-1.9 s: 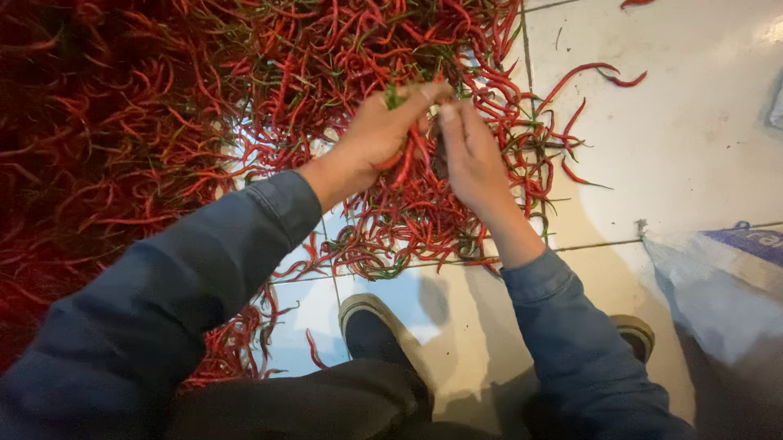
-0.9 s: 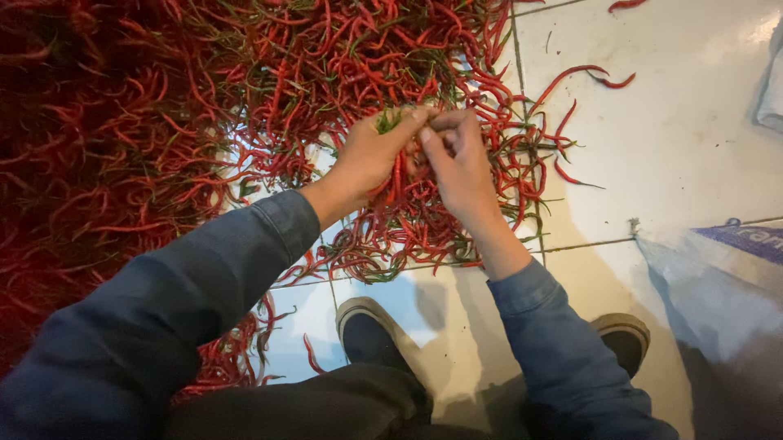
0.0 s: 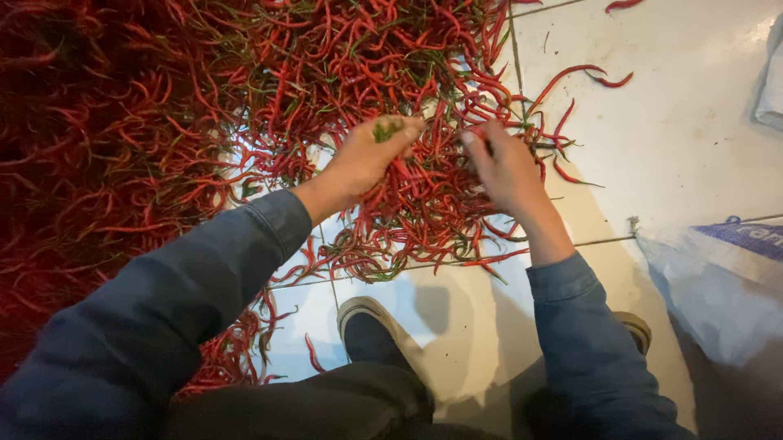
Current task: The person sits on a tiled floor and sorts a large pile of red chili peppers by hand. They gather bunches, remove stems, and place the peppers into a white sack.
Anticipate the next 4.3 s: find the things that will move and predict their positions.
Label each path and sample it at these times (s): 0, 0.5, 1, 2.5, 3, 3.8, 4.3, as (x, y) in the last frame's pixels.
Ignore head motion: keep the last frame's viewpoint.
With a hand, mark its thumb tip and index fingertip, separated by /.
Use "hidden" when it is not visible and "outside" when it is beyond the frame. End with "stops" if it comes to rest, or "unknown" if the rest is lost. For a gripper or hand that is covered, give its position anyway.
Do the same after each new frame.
bunch of red chili peppers: (393, 156) (395, 149) (355, 172) (345, 172) (57, 18) hidden hidden
loose clump of red chili peppers: (414, 226) (414, 226) (414, 226) (414, 226) (414, 226) (409, 141) (385, 138)
left hand: (411, 128)/(419, 129) (401, 107)/(417, 113) (346, 129)/(357, 134) (343, 184)/(308, 158) (278, 238)/(264, 237) (387, 170)/(379, 127) (331, 180)/(310, 157)
right hand: (468, 138)/(476, 145) (425, 156)/(429, 158) (427, 188)/(437, 180) (374, 151)/(344, 153) (46, 17)/(48, 3) (442, 136)/(479, 72) (455, 153)/(452, 144)

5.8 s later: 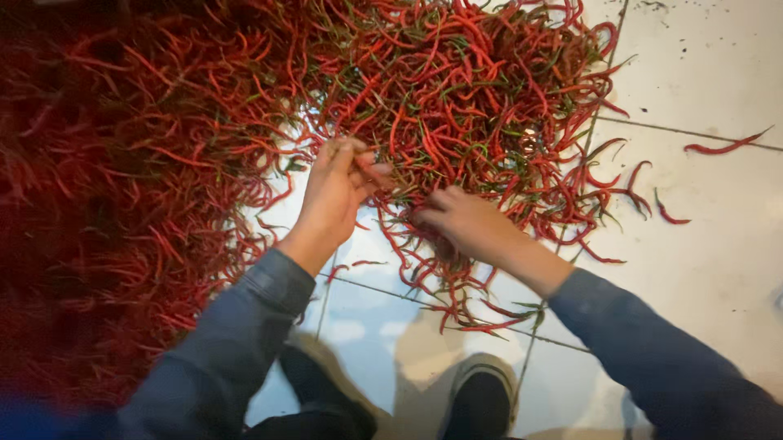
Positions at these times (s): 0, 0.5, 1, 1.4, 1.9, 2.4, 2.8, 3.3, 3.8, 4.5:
bunch of red chili peppers: hidden (424, 235) (393, 234) (436, 237) (388, 230) (427, 235) (395, 229) (423, 250) (413, 249) (400, 238)
left hand: (346, 148)/(357, 152) (415, 219)/(430, 210) (375, 216)/(388, 222) (436, 205)/(443, 199) (369, 204)/(388, 218) (426, 208)/(436, 208) (377, 194)/(391, 200) (427, 221)/(430, 227) (398, 209)/(407, 205) (373, 212)/(387, 223)
right hand: (437, 232)/(420, 216) (428, 228)/(428, 227) (445, 207)/(461, 202) (448, 212)/(450, 208) (468, 199)/(465, 186) (471, 205)/(469, 193) (446, 235)/(448, 229) (451, 182)/(458, 172) (433, 218)/(440, 213) (484, 169)/(477, 152)

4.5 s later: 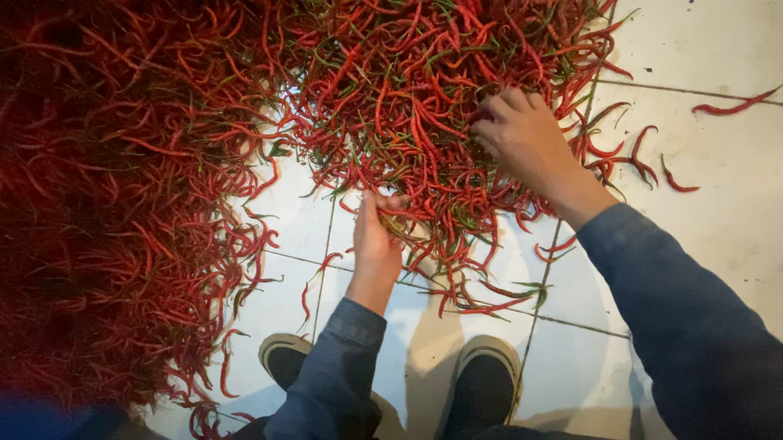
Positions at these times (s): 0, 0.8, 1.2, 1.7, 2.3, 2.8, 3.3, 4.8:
bunch of red chili peppers: (394, 221) (376, 222) (400, 232) (402, 228) (382, 229) (409, 232) (407, 232) (398, 231)
left hand: (364, 194)/(380, 206) (345, 187)/(356, 192) (389, 191)/(399, 198) (387, 188)/(408, 186) (346, 192)/(364, 202) (394, 193)/(414, 195) (382, 200)/(398, 210) (366, 184)/(379, 204)
right hand: (481, 142)/(472, 123) (456, 157)/(459, 142) (475, 138)/(469, 122) (410, 210)/(417, 195) (420, 157)/(422, 141) (421, 220)/(430, 215) (433, 230)/(442, 227) (487, 163)/(503, 159)

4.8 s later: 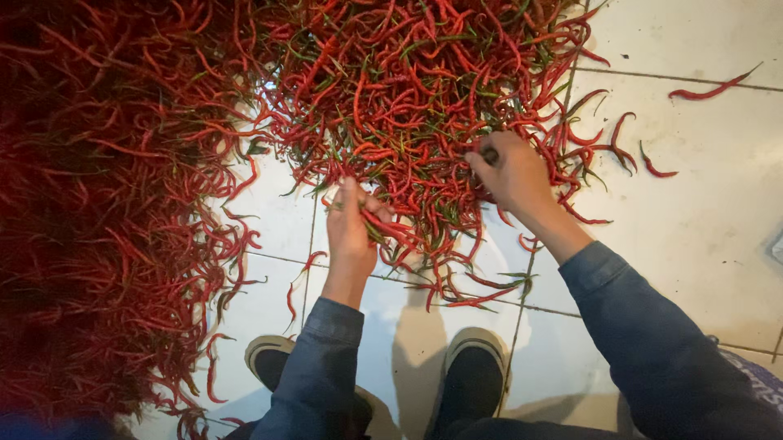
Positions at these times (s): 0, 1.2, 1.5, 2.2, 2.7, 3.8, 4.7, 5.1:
bunch of red chili peppers: (380, 227) (389, 235) (393, 232) (396, 243) (371, 231) (377, 230) (357, 240) (369, 230)
left hand: (346, 180)/(360, 201) (394, 205)/(398, 196) (402, 199)/(408, 193) (393, 206)/(403, 213) (352, 194)/(358, 207) (364, 200)/(378, 213) (349, 202)/(354, 211) (348, 193)/(366, 199)
right hand: (468, 155)/(483, 151) (419, 219)/(415, 208) (417, 209)/(416, 201) (415, 223)/(414, 239) (437, 167)/(436, 151) (411, 203)/(405, 187) (395, 224)/(392, 210) (405, 225)/(403, 212)

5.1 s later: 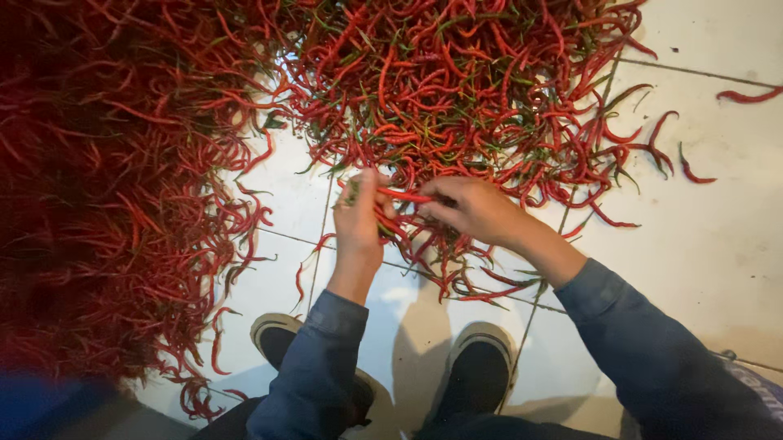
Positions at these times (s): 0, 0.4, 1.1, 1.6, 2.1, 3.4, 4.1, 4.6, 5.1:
bunch of red chili peppers: (384, 215) (368, 221) (379, 208) (411, 226) (413, 220) (404, 217) (415, 225) (422, 235) (406, 218)
left hand: (365, 174)/(382, 182) (328, 181)/(343, 202) (354, 171)/(363, 177) (417, 190)/(411, 193) (409, 183)/(413, 179) (380, 171)/(386, 182) (409, 192)/(408, 201) (431, 199)/(436, 191) (373, 176)/(392, 185)
right hand: (422, 212)/(421, 198) (422, 257)/(411, 249) (451, 195)/(454, 188) (466, 128)/(479, 121) (424, 199)/(417, 164) (470, 172)/(466, 159) (536, 112)/(514, 99) (529, 111)/(519, 100) (441, 209)/(448, 204)

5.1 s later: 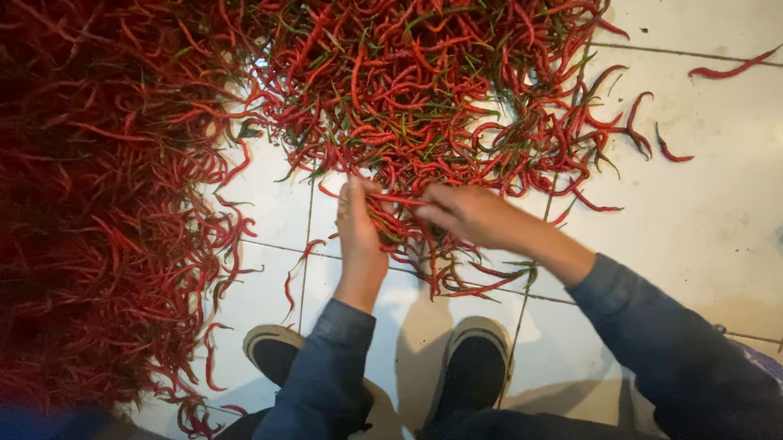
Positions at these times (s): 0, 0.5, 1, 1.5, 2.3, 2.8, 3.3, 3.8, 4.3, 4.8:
bunch of red chili peppers: (389, 222) (396, 228) (391, 225) (369, 220) (361, 216) (388, 205) (394, 214) (377, 235) (402, 244) (389, 232)
left hand: (352, 182)/(373, 190) (367, 182)/(384, 190) (364, 189)/(374, 192) (352, 183)/(352, 193) (332, 177)/(339, 187) (394, 172)/(397, 156) (395, 182)/(394, 177) (382, 203)/(382, 202) (409, 201)/(422, 197) (394, 199)/(399, 212)
right hand: (423, 211)/(430, 205) (434, 163)/(432, 149) (410, 213)/(416, 203) (378, 156)/(373, 139) (417, 140)/(421, 130) (420, 177)/(422, 162) (425, 148)/(422, 138) (424, 180)/(425, 167) (438, 142)/(437, 139) (415, 190)/(411, 184)

